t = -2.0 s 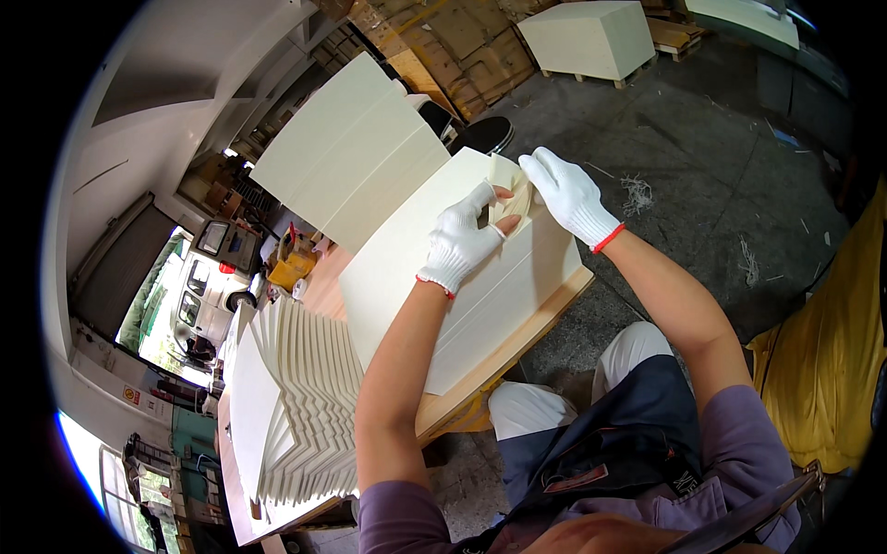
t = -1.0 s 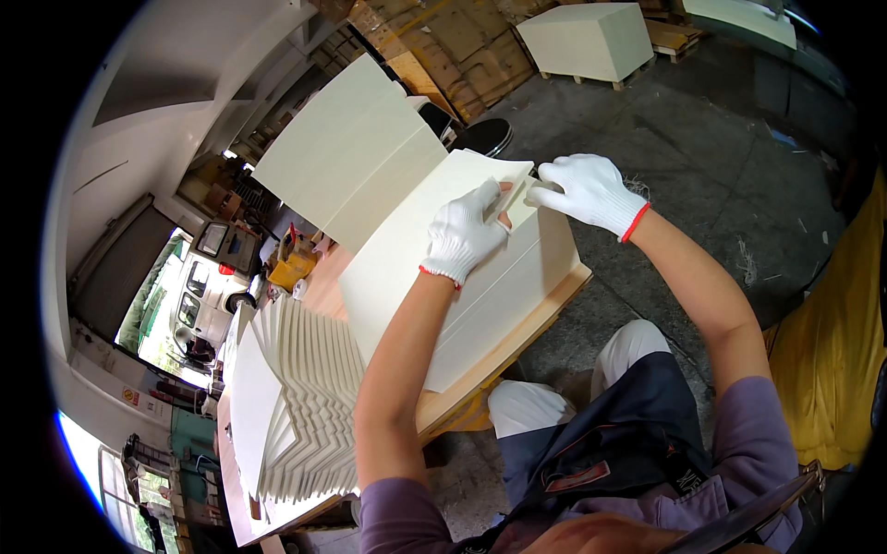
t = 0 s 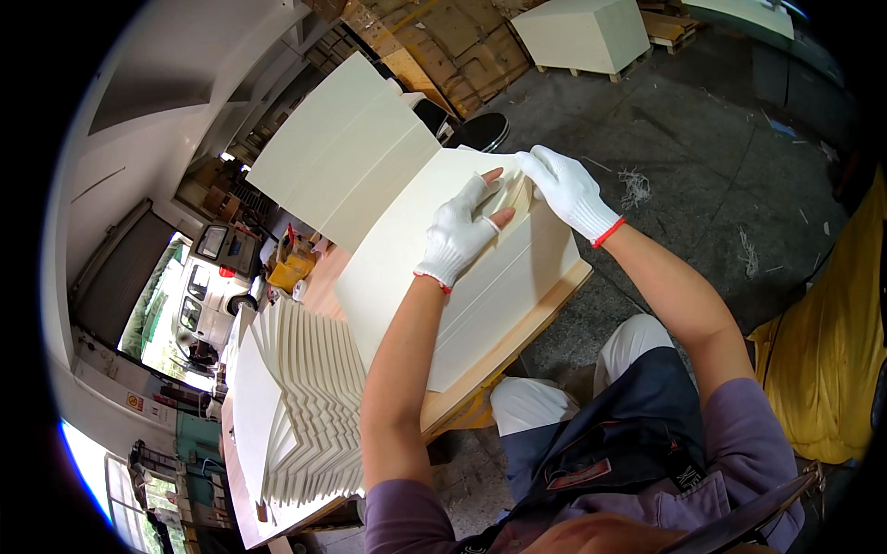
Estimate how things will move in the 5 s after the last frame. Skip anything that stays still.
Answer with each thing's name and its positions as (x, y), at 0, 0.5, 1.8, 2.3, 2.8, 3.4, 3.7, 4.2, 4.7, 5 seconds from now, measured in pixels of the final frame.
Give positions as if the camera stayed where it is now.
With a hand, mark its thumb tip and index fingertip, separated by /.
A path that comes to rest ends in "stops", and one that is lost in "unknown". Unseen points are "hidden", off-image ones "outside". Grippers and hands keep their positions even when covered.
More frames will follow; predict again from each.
left hand: (504, 210)/(495, 175) (508, 215)/(502, 193) stops
right hand: (521, 153)/(530, 175) (521, 155)/(528, 174) (521, 158)/(536, 176) (534, 191)/(559, 191) (514, 159)/(521, 173) (520, 159)/(529, 172) (521, 159)/(531, 173) (522, 161)/(535, 174) stops

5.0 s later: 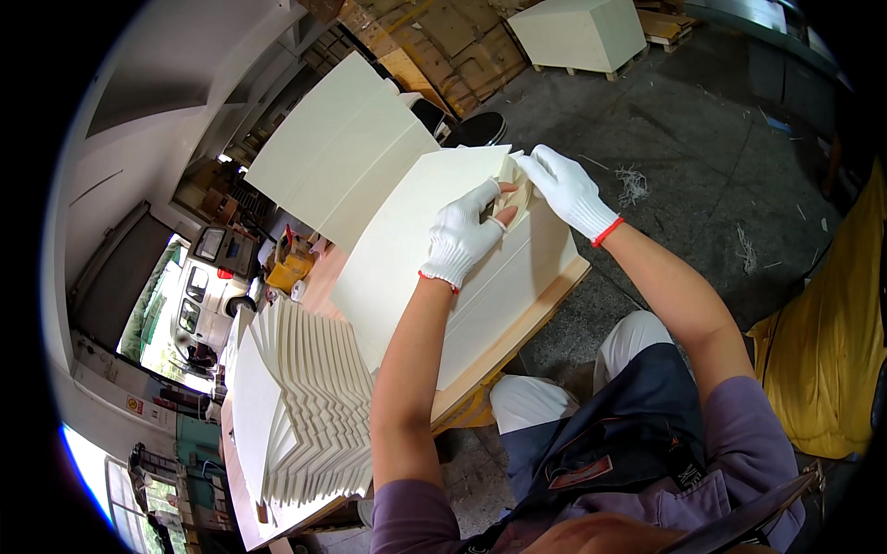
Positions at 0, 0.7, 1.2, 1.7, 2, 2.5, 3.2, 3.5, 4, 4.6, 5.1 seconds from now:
batch of white paper sheets: (405, 242) (406, 243) (404, 241) (403, 241) (404, 240) (406, 240) (404, 240) (404, 239) (408, 244) (457, 285) (382, 348)
left hand: (511, 211)/(506, 190) (500, 221)/(501, 196) (504, 206)/(502, 185) (500, 198)/(502, 179) (510, 212)/(507, 189) (509, 210)/(507, 193) (516, 217)/(511, 190) (507, 219)/(516, 187) (494, 298)/(502, 282) (402, 381)/(444, 346) (370, 430)/(371, 413)
right hand: (520, 158)/(537, 175) (535, 186)/(556, 189) (516, 163)/(523, 172) (521, 158)/(530, 171) (523, 158)/(532, 172) (522, 161)/(534, 172) (522, 162)/(537, 176) (524, 156)/(541, 166) (466, 210)/(458, 214) (579, 219)/(565, 218) (524, 238)/(506, 231)

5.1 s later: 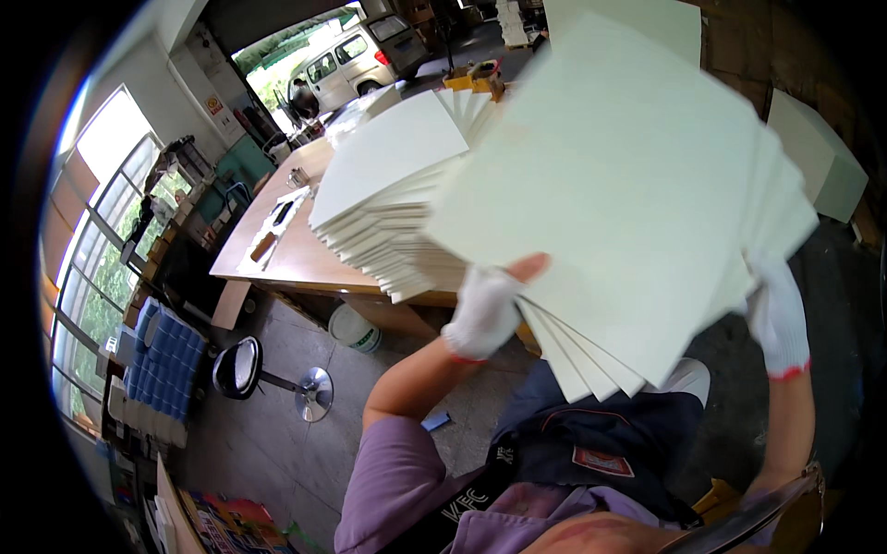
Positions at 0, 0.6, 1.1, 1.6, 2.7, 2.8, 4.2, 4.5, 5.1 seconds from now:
batch of white paper sheets: (603, 201) (387, 135) (394, 133) stops
left hand: (538, 250)/(540, 239) (350, 166)/(349, 158) (336, 196)/(345, 183) (692, 222)/(708, 205) (737, 208)/(742, 190) (739, 204)/(746, 186) (735, 204)/(740, 201) (734, 220)/(737, 203) (731, 217)/(747, 202)
right hand: (759, 242)/(742, 225) (428, 124)/(431, 147) (480, 172)/(467, 197) (784, 221)/(783, 233) (773, 195)/(760, 212) (772, 195)/(761, 215) (771, 196)/(761, 217) (771, 197)/(760, 217) (755, 226)/(764, 241)

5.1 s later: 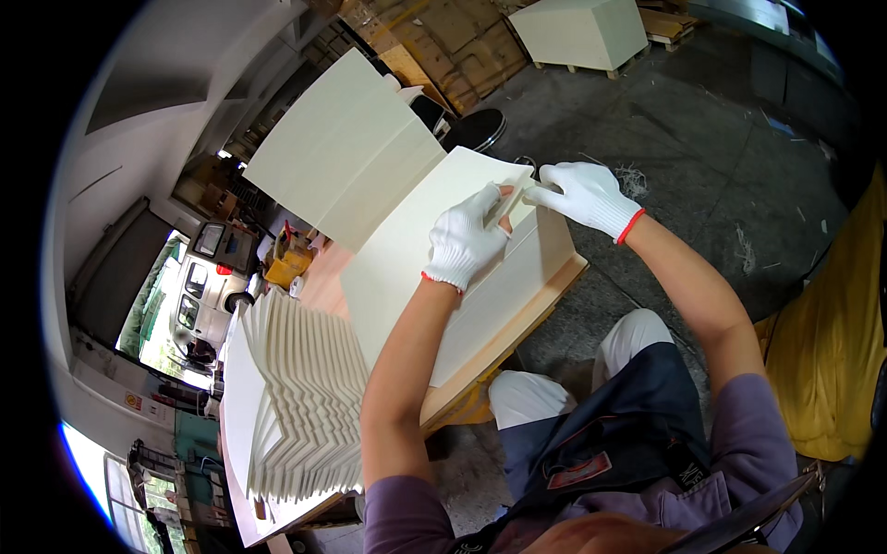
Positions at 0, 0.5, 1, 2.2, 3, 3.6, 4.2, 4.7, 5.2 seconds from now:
right hand: (531, 193)/(555, 189) (515, 160)/(526, 176) (518, 160)/(529, 176) (519, 161)/(533, 177) (535, 181)/(557, 190) (514, 169)/(524, 175) (519, 164)/(531, 177) stops

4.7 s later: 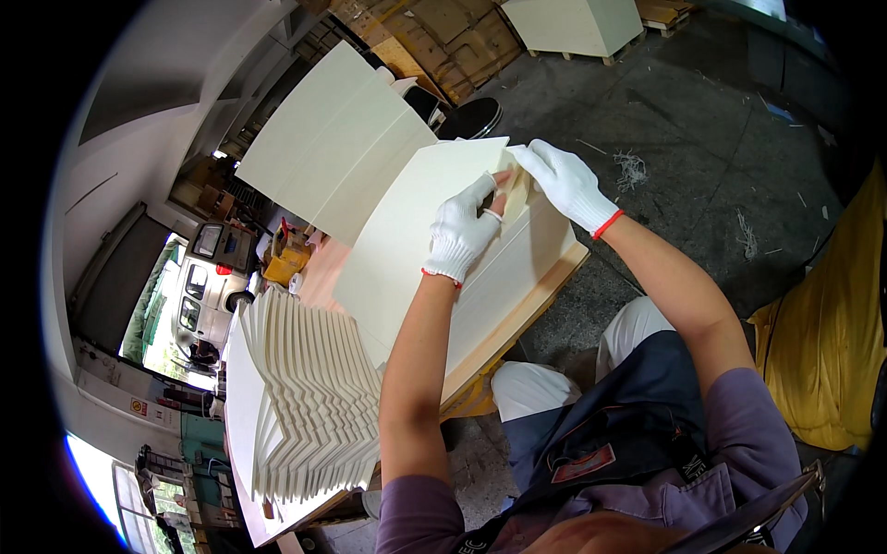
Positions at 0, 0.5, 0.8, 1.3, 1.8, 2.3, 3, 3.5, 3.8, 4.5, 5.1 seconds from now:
batch of white paper sheets: (403, 234) (403, 234) (404, 234) (403, 233) (402, 232) (403, 232) (403, 231) (404, 231) (404, 231) (403, 238) (418, 252)
left hand: (504, 200)/(503, 179) (508, 205)/(505, 185) (506, 202)/(507, 184) (507, 214)/(512, 181) (501, 194)/(497, 171) (504, 203)/(502, 185) (504, 197)/(506, 181) (510, 203)/(510, 184) (506, 201)/(510, 184) (497, 208)/(502, 172) (418, 359)/(445, 332)
right hand: (518, 151)/(529, 164) (518, 152)/(532, 165) (520, 151)/(535, 166) (531, 149)/(545, 162) (520, 175)/(534, 164) (520, 152)/(529, 168) (520, 153)/(530, 166) (521, 153)/(531, 165) (520, 155)/(533, 167) (523, 140)/(519, 145) (500, 210)/(491, 204)

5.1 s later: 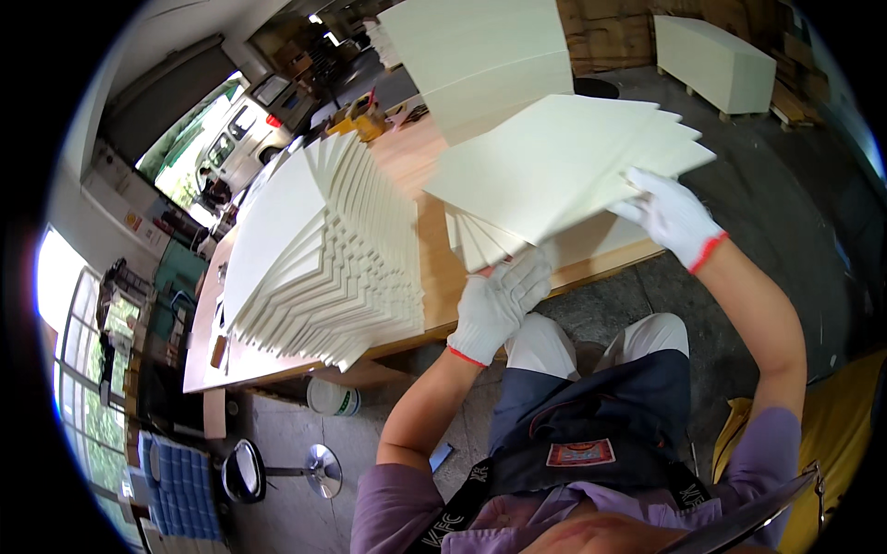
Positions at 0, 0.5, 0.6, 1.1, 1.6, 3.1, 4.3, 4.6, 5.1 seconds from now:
batch of white paper sheets: (543, 163) (473, 219) (364, 189) (264, 217) stops
batch of white paper sheets: hidden hidden hidden (552, 166) (552, 166) (532, 159) stops
left hand: (487, 259)/(522, 248) (431, 306)/(429, 283) (333, 302)/(336, 277) (247, 251)/(248, 247) (380, 321)/(374, 284) (632, 171)/(633, 148) (634, 172)/(636, 153) (634, 182)/(634, 163) (627, 180)/(644, 157)
right hand: (633, 171)/(621, 163) (637, 195)/(615, 185) (530, 159)/(507, 160) (286, 195)/(304, 210) (509, 281)/(504, 284) (664, 138)/(658, 159) (662, 142)/(660, 159) (660, 144)/(660, 159) (667, 163)/(677, 176)

